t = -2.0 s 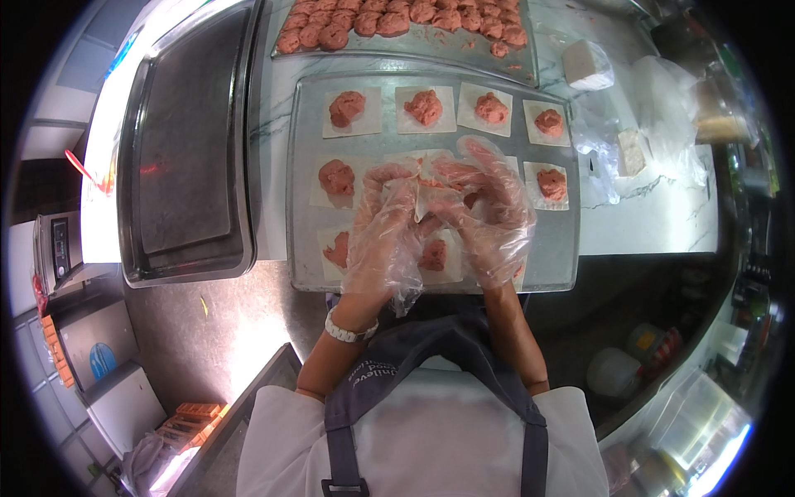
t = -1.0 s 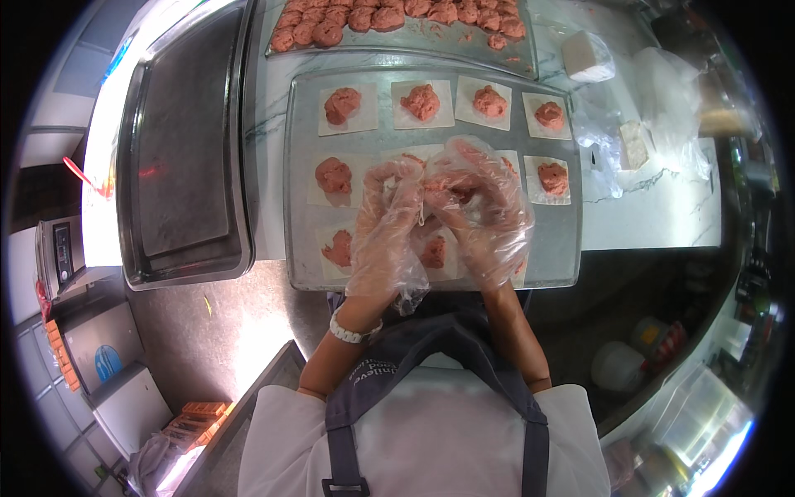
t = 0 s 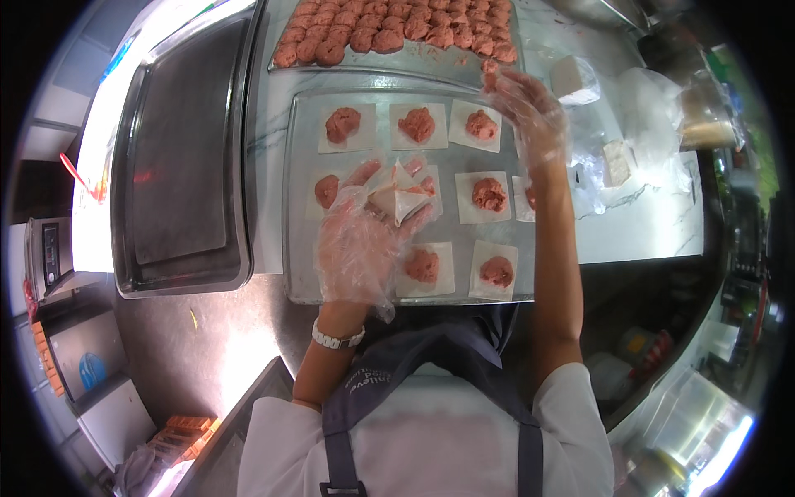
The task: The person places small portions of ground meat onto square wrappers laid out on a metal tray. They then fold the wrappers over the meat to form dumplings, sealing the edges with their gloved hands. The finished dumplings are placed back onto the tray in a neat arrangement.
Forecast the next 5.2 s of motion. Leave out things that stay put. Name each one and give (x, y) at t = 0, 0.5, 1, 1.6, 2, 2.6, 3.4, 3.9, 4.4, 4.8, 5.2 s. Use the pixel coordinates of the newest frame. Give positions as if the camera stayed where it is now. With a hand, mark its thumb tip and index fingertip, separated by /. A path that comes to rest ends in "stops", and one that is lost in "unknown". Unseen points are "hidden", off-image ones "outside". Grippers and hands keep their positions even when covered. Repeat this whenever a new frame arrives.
square dumpling wrapper: (399, 194) (391, 192) (399, 192) (410, 198) (413, 199) (401, 193) (398, 194) (420, 195) (423, 204) stops
left hand: (347, 195)/(377, 160) (341, 201)/(372, 162) (350, 190)/(384, 157) (365, 190)/(400, 161) (370, 189)/(403, 160) (356, 193)/(386, 162) (349, 193)/(387, 162) (379, 200)/(394, 167) (378, 199)/(394, 182) (384, 196)/(399, 173) (393, 209)/(392, 178)
right hand: (500, 87)/(504, 70) (527, 96)/(516, 65) (519, 107)/(512, 93) (422, 213)/(433, 186) (431, 204)/(435, 188) (497, 79)/(505, 71) (530, 82)/(548, 85) (440, 215)/(450, 186) (453, 212)/(458, 202) stops

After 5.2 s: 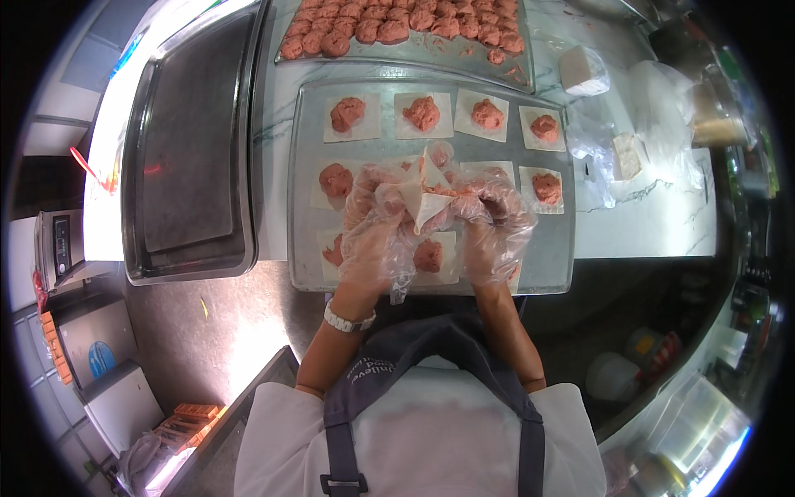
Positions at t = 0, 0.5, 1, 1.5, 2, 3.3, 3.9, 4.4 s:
square dumpling wrapper: (426, 195) (432, 197) (429, 199) (425, 201) (431, 199) (429, 189) (423, 186) (400, 183)
left hand: (391, 195)/(392, 166) (411, 202)/(407, 177) (417, 204)/(411, 192) (417, 204)/(411, 188) (423, 206)/(416, 190) (380, 196)/(413, 156) (370, 192)/(401, 151) (345, 198)/(375, 152)
right hand: (452, 205)/(462, 192) (427, 219)/(452, 181) (430, 212)/(445, 190) (430, 220)/(438, 187) (436, 213)/(447, 192) (446, 202)/(460, 185) (475, 165)/(482, 148) (511, 71)/(531, 42)

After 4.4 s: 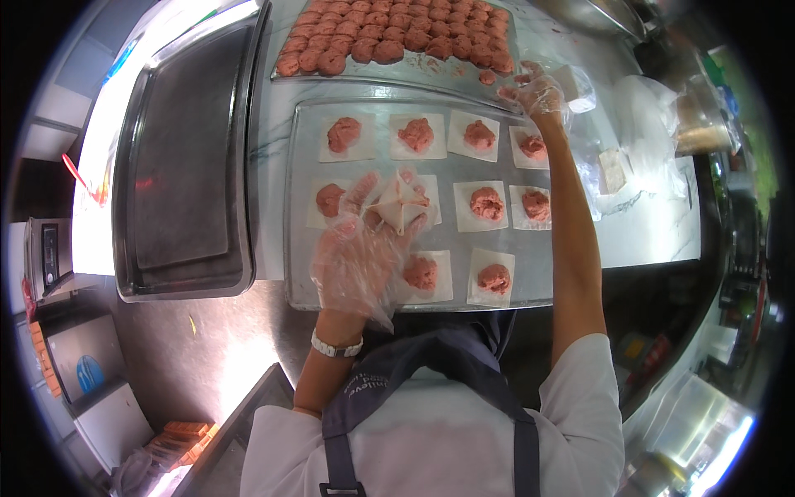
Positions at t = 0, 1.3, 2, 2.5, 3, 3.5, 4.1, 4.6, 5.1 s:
square dumpling wrapper: (400, 205) (394, 200) (404, 203) (393, 214) (401, 216) (411, 207) (432, 213) (428, 233) (435, 226)
left hand: (348, 220)/(374, 174) (368, 220)/(375, 173) (393, 224)/(390, 205) (382, 222)/(396, 187) (382, 206)/(397, 190) (389, 193)/(410, 173) (408, 196)/(425, 182) (413, 217)/(432, 179) (419, 207)/(446, 200)
right hand: (500, 91)/(520, 62) (419, 213)/(421, 181) (419, 224)/(420, 204) (417, 241)/(401, 221) (443, 226)/(447, 207) (437, 224)/(448, 186) (449, 237)/(460, 207) (431, 261)/(431, 235) (445, 257)/(442, 234)

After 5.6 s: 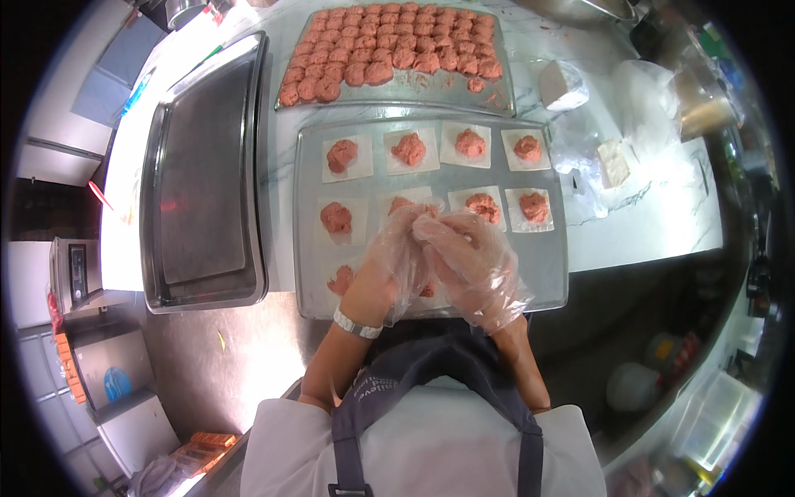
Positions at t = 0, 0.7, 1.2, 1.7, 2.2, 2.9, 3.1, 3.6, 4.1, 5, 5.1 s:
square dumpling wrapper: (425, 225) (429, 223) (405, 237) (368, 251) (382, 255) (404, 210) (405, 203) (417, 193) (418, 185) (454, 177) (455, 177)
left hand: (411, 208)/(426, 207) (404, 206)/(432, 197) (366, 217)/(418, 195) (322, 237)/(383, 209) (346, 239)/(387, 206) (369, 192)/(417, 166) (378, 189)/(421, 159) (385, 182)/(428, 155) (391, 171)/(430, 148) (429, 168)/(424, 146) (432, 169)/(427, 147)
right hand: (440, 252)/(430, 227) (440, 246)/(462, 198) (481, 275)/(496, 239) (430, 294)/(427, 269) (409, 274)/(416, 243) (429, 233)/(441, 213) (429, 211)/(439, 199) (450, 197)/(450, 196) (445, 188)/(446, 185) (485, 182)/(491, 170) (478, 178)/(491, 159)

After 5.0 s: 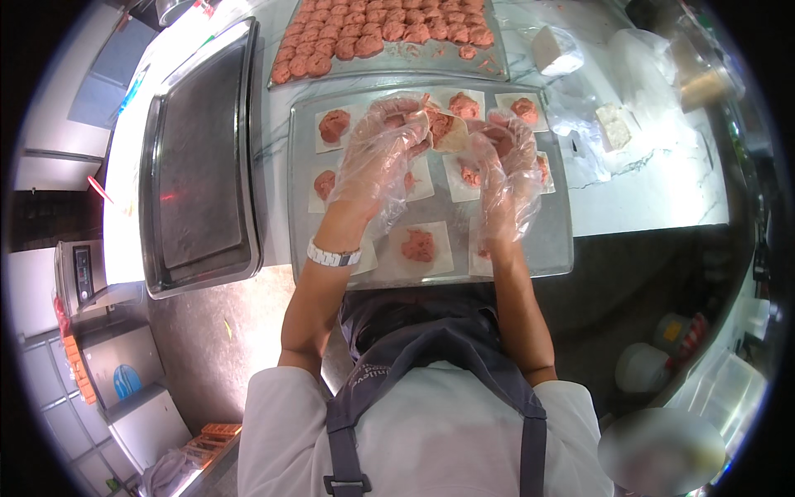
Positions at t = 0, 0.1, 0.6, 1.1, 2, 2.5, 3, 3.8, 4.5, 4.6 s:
square dumpling wrapper: (446, 133) (446, 132) (445, 135) (445, 126) (427, 118) (419, 121) (412, 124) (410, 132) (418, 124) (412, 120)
portion of ground meat: (441, 125) (442, 125) (444, 130) (441, 118) (429, 106) (420, 112) (413, 118) (411, 127) (418, 119) (413, 115)
left hand: (419, 125)/(414, 105) (422, 125)/(417, 106) (421, 128)/(419, 115) (402, 118)/(408, 111) (404, 112)/(396, 104) (384, 101)/(395, 103) (375, 105)/(384, 100) (376, 112)/(380, 105) (375, 104)/(387, 101) (373, 102)/(383, 98)
right hand: (477, 135)/(483, 125) (470, 132)/(482, 113) (450, 123)/(453, 112) (477, 107)/(464, 105) (454, 111)/(449, 99) (456, 116)/(451, 107) (445, 121)/(461, 101) (430, 114)/(439, 100) (457, 79)/(464, 75) (464, 76)/(472, 66)

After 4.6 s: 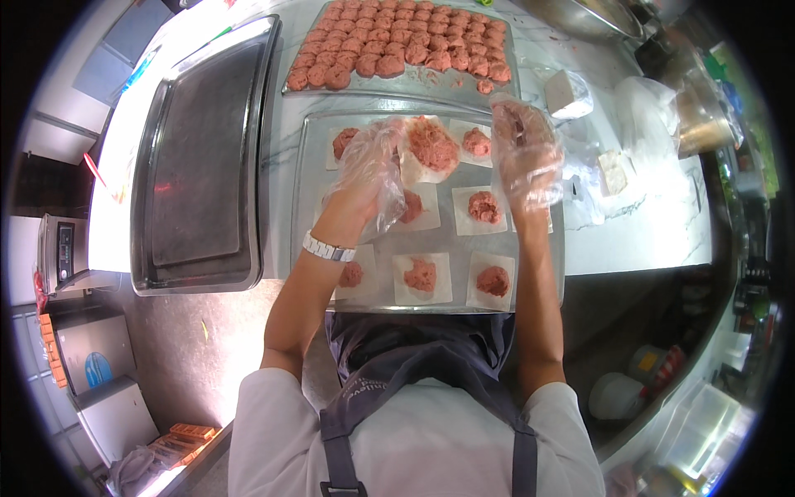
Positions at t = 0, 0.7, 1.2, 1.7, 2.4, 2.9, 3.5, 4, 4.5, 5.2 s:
square dumpling wrapper: (430, 150) (438, 128) (420, 125) (420, 127) (357, 101) (322, 122) (433, 123) (447, 145) (461, 159) (477, 179)
portion of ground meat: (432, 145) (446, 128) (439, 133) (439, 137) (510, 111) (467, 85) stops
left hand: (396, 127)/(403, 123) (427, 111)/(418, 101) (398, 95)/(405, 100) (401, 98)/(405, 100) (322, 75)/(340, 75) (284, 93)/(304, 91) (398, 79)/(412, 80) (436, 118)/(424, 103) (424, 152)/(432, 146) (466, 176)/(463, 164)
right hand: (489, 115)/(497, 106) (442, 126)/(444, 114) (459, 132)/(457, 119) (445, 129)/(449, 123) (522, 98)/(530, 89) (480, 70)/(484, 59) (492, 139)/(453, 124) (476, 158)/(472, 139) (481, 173)/(481, 166) (545, 182)/(509, 157)

